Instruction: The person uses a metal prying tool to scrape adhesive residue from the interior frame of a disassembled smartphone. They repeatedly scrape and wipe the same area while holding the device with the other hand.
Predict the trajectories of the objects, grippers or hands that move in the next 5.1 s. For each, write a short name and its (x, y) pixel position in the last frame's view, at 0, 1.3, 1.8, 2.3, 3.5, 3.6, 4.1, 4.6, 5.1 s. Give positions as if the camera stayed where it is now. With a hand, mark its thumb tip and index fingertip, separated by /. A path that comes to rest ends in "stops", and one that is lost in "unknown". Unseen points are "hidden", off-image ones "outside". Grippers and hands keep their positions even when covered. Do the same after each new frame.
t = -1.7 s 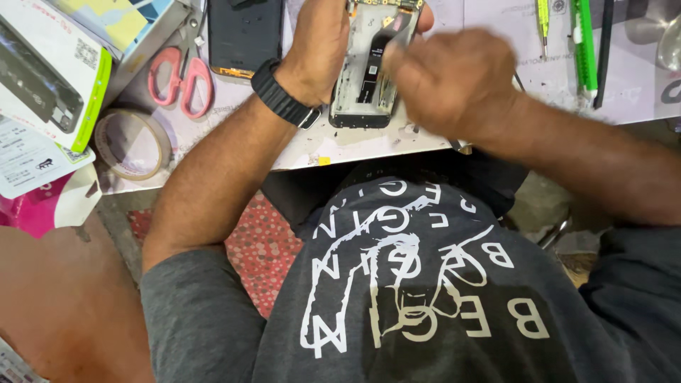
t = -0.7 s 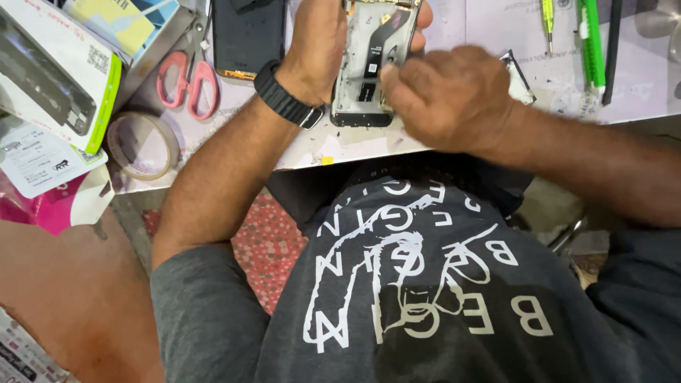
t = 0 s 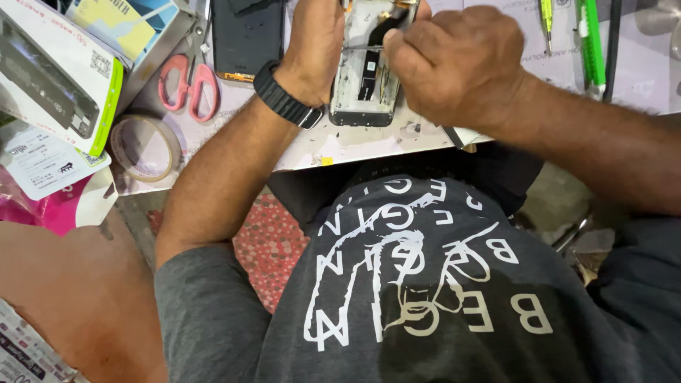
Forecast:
disassembled smartphone frame: (373, 51) (372, 46) (378, 42) (376, 42) (371, 38) stops
metal tweezers: (381, 48) (381, 65) (381, 84) hidden hidden hidden (381, 88) (378, 74) (386, 83)
left hand: outside outside outside/(411, 2) outside outside/(406, 6) outside/(404, 10) outside/(404, 3) outside outside
right hand: (399, 41)/(396, 40) (395, 57)/(395, 57) (396, 74)/(391, 70) (407, 68)/(404, 65) (399, 72)/(405, 74) (412, 68)/(407, 64) (393, 76)/(398, 70) (400, 60)/(397, 63) (374, 83)/(389, 72)

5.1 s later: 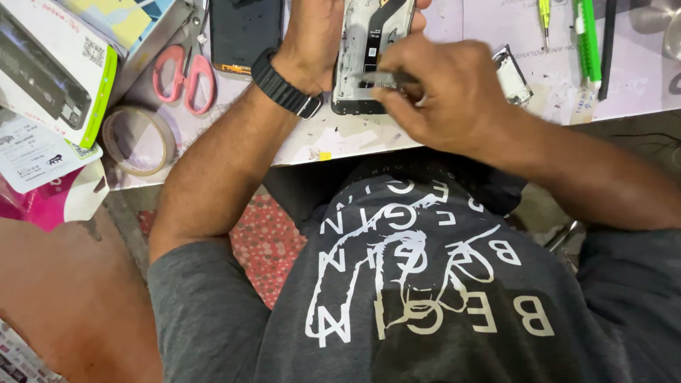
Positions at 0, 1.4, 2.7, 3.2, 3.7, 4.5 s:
metal tweezers: (392, 79) (390, 199) (374, 30) (392, 16) (395, 21) (391, 33)
right hand: (379, 78)/(396, 67) (388, 186)/(402, 173) (391, 27)/(397, 35) (407, 11)/(425, 39) (413, 11)/(418, 27) (410, 20)/(416, 34)

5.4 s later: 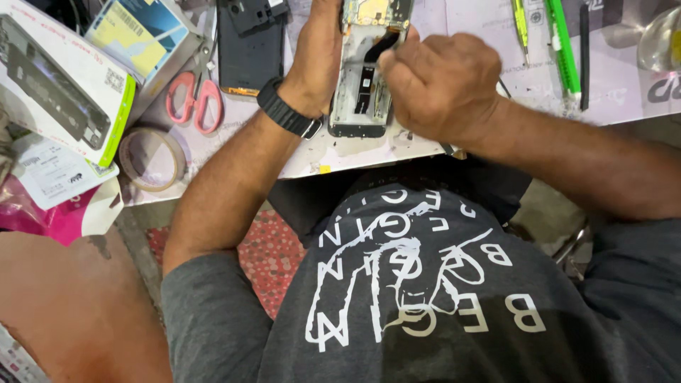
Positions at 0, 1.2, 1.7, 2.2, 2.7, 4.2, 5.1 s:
disassembled smartphone frame: (368, 60) (374, 58) (357, 42) (353, 55) (362, 48) (377, 65) (381, 46)
metal tweezers: (379, 65) (385, 65) (514, 3) (449, 18) (445, 27) stops
left hand: outside outside/(380, 9) outside outside/(394, 20) outside/(402, 14) (350, 1)/(411, 16) outside/(415, 3)
right hand: (396, 47)/(409, 69) (371, 71)/(385, 60) (491, 22)/(516, 3) (472, 23)/(479, 8) (450, 75)/(445, 73) (401, 80)/(384, 64) (415, 30)/(420, 19)

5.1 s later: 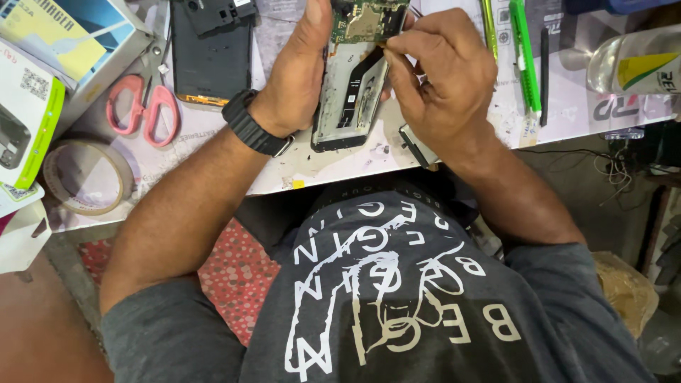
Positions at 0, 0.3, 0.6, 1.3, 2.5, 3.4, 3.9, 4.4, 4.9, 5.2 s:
disassembled smartphone frame: (356, 66) (347, 64) (351, 76) (349, 70) (368, 28) (364, 34) (361, 42) stops
left hand: (306, 3)/(391, 24) outside/(386, 11) (309, 8)/(389, 32) (317, 12)/(362, 29) (379, 52)/outside (371, 52)/outside (322, 6)/outside (324, 5)/outside stops
right hand: (390, 51)/(398, 42) (398, 85)/(406, 83) (421, 134)/(438, 137) (341, 149)/(384, 91) (402, 130)/(392, 47) (413, 129)/(400, 63) (400, 139)/(393, 60) (402, 145)/(392, 67) stops

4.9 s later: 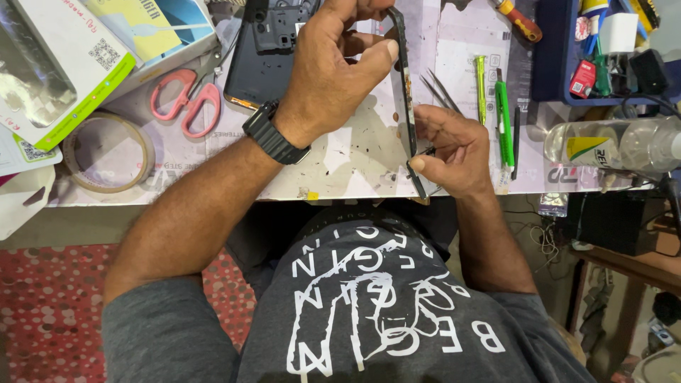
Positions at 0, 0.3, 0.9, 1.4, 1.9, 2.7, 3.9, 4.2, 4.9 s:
disassembled smartphone frame: (405, 83) (404, 83) (386, 65) (388, 93) (386, 99) (377, 108) (369, 101) (365, 100) (364, 90)
left hand: (388, 48)/(391, 1) (384, 46)/(389, 3) (338, 10)/(416, 11) (345, 27)/(423, 66) (357, 39)/(418, 71) (347, 38)/(410, 80) (341, 50)/(391, 78) (330, 49)/(391, 78) (336, 46)/(389, 69)
right hand: (416, 163)/(416, 106) (412, 163)/(413, 106) (375, 145)/(426, 96) (421, 103)/(440, 77) (435, 123)/(447, 125) (390, 198)/(413, 182) (396, 120)/(392, 120) (390, 96)/(384, 103) (388, 89)/(384, 108)

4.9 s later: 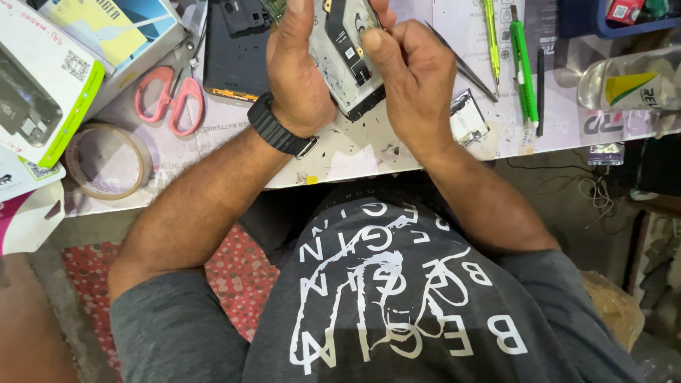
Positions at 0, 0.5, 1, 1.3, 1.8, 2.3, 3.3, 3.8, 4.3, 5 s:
disassembled smartphone frame: (340, 45) (342, 48) (346, 49) (353, 52) (350, 51) (363, 58) (351, 53) (351, 58) (358, 57) (345, 54)
left hand: outside/(363, 12) outside (307, 0)/(370, 20) (317, 3)/(363, 15) outside/(366, 11) (319, 12)/(381, 28) outside/(375, 21) outside/(380, 23) outside/(386, 25) outside/(375, 20)
right hand: (370, 37)/(375, 61) (362, 46)/(365, 58) (371, 49)/(381, 67) (369, 29)/(387, 61) (375, 73)/(370, 64) (394, 44)/(390, 69) (370, 140)/(382, 65) (371, 129)/(377, 83) (370, 129)/(377, 91) (395, 110)/(372, 62)

